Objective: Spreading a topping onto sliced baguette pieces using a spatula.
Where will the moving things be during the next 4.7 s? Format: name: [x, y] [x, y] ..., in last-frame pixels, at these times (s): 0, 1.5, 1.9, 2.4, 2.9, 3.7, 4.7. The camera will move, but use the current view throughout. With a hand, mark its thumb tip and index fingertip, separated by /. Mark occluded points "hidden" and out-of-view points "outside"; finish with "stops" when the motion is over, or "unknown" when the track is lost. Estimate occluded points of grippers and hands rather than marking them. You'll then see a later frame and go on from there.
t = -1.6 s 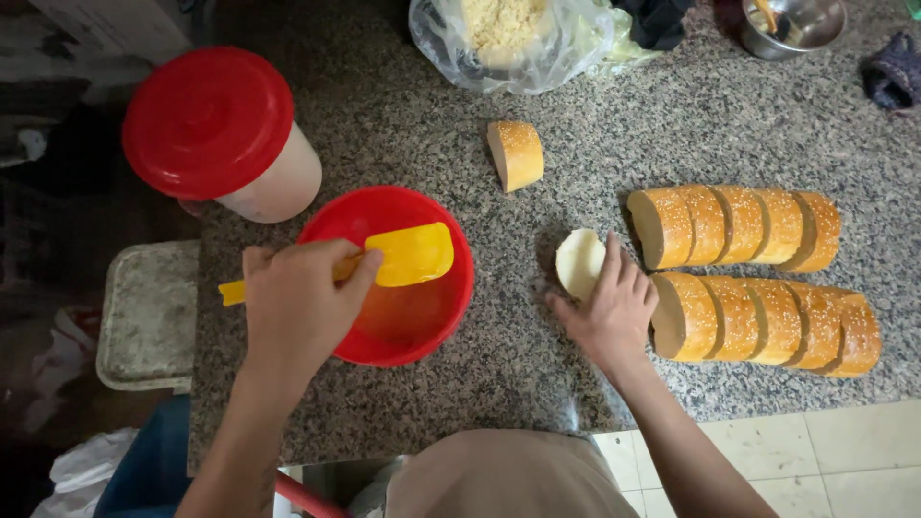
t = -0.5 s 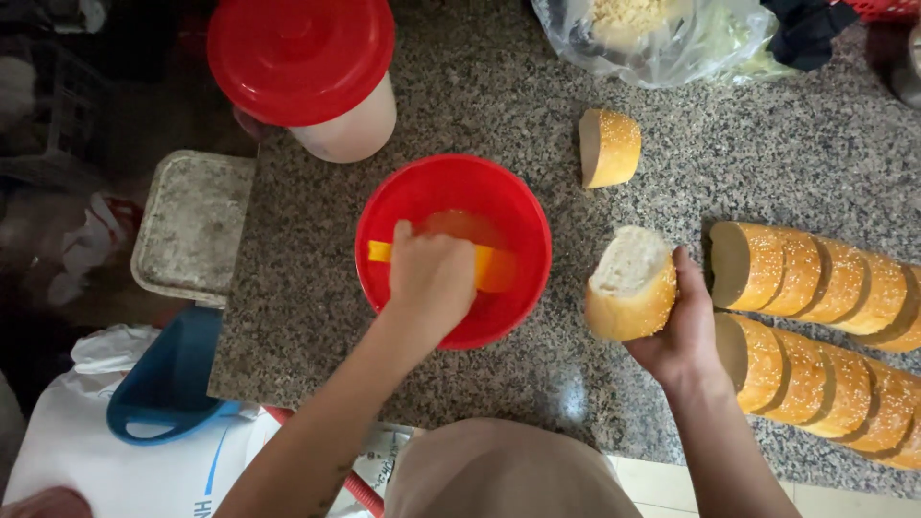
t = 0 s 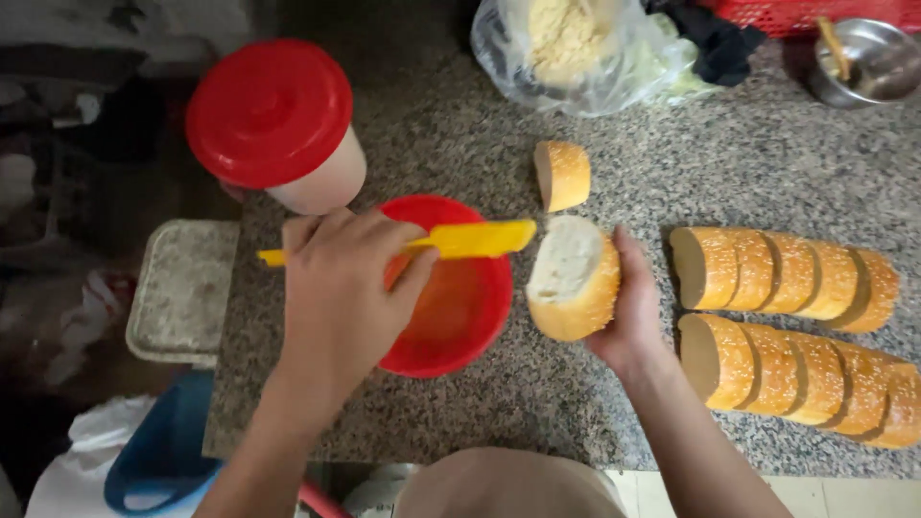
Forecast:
yellow spatula: [426, 245] [441, 251] [407, 284] [378, 288] [425, 274] [494, 287] [475, 262]
sesame baguette slice: [573, 279] [580, 282] [592, 289] [586, 288] [581, 277] [564, 286] [585, 308]
left hand: [430, 243]/[424, 237] [451, 245]/[434, 253] [421, 283]/[423, 299] [432, 296]/[436, 303] [411, 271]/[416, 275] [497, 285]/[493, 273] [477, 259]/[472, 252]
right hand: [629, 229]/[574, 229] [627, 225]/[583, 215] [643, 239]/[592, 243] [630, 245]/[577, 249] [637, 239]/[581, 239] [593, 227]/[542, 248] [603, 248]/[567, 270]

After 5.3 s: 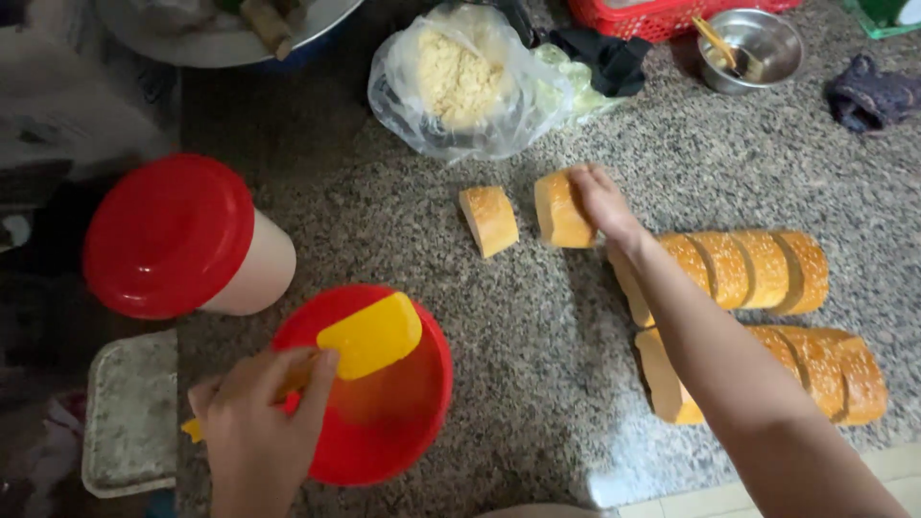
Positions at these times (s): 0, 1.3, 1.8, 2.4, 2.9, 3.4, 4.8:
yellow spatula: [319, 360] [362, 361] [332, 378] [348, 350] [415, 340] [344, 327] [364, 376]
sesame baguette slice: [489, 220] [503, 254] [501, 311] [524, 308] [507, 324] [506, 334] [540, 322]
left hand: [327, 362]/[314, 368] [381, 361]/[391, 373] [389, 377]/[395, 378] [341, 357]/[347, 351] [401, 348]/[403, 318] [364, 321]/[350, 323] [381, 382]/[395, 383]
right hand: [577, 173]/[563, 178] [514, 241]/[500, 232] [534, 275]/[497, 277] [563, 263]/[522, 260] [541, 277]/[496, 278] [536, 278]/[496, 278] [557, 279]/[516, 296]

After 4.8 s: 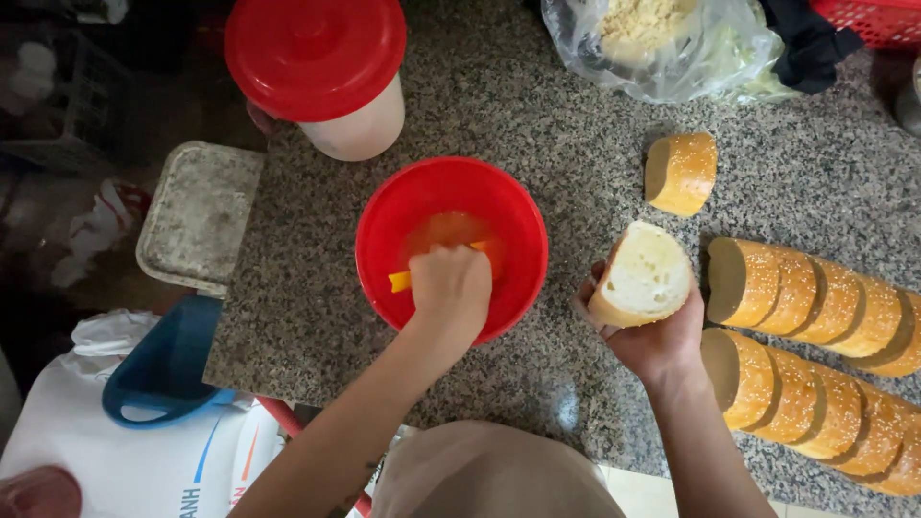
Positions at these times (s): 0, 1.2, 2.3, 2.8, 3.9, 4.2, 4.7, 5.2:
yellow spatula: [439, 268] [501, 278] [613, 219] [575, 293] [466, 260] [433, 249] [438, 257] [413, 257]
sesame baguette slice: [642, 276] [632, 252] [593, 311] [621, 283] [599, 293] [604, 298] [619, 274] [634, 280]
left hand: [455, 279]/[464, 285] [487, 275]/[512, 252] [633, 217]/[611, 215] [579, 276]/[556, 278] [486, 254]/[455, 257] [450, 245]/[422, 253] [437, 254]/[435, 272] [462, 268]/[468, 280]
right hand: [680, 240]/[627, 243] [688, 220]/[633, 207] [628, 239]/[571, 261] [657, 227]/[596, 249] [581, 317]/[637, 304] [568, 333]/[649, 270] [619, 273]/[660, 227] [694, 238]/[631, 236]

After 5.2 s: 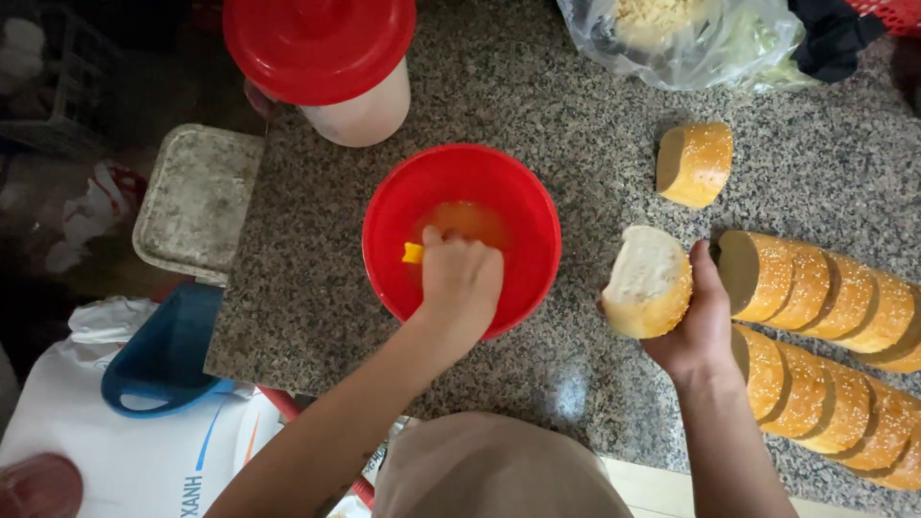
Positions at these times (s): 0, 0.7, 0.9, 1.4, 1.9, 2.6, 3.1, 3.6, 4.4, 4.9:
yellow spatula: [419, 255] [481, 243] [529, 227] [502, 257] [568, 246] [502, 233] [440, 260] [417, 250] [514, 245] [516, 278]
sesame baguette slice: [646, 282] [632, 273] [614, 276] [638, 287] [607, 319] [614, 294] [657, 286] [645, 282] [622, 269] [627, 280]
left hand: [469, 267]/[475, 279] [471, 241]/[473, 238] [512, 229]/[524, 209] [477, 249]/[501, 235] [571, 233]/[554, 224] [519, 235]/[482, 245] [456, 263]/[455, 279] [469, 265]/[474, 279] [504, 248]/[510, 234] [510, 268]/[518, 266]
right hand: [710, 240]/[644, 236] [704, 230]/[639, 225] [679, 234]/[620, 233] [697, 247]/[637, 239] [652, 254]/[606, 259] [669, 238]/[620, 221] [708, 242]/[649, 235] [702, 248]/[643, 237] [694, 238]/[633, 227] [675, 235]/[624, 237]

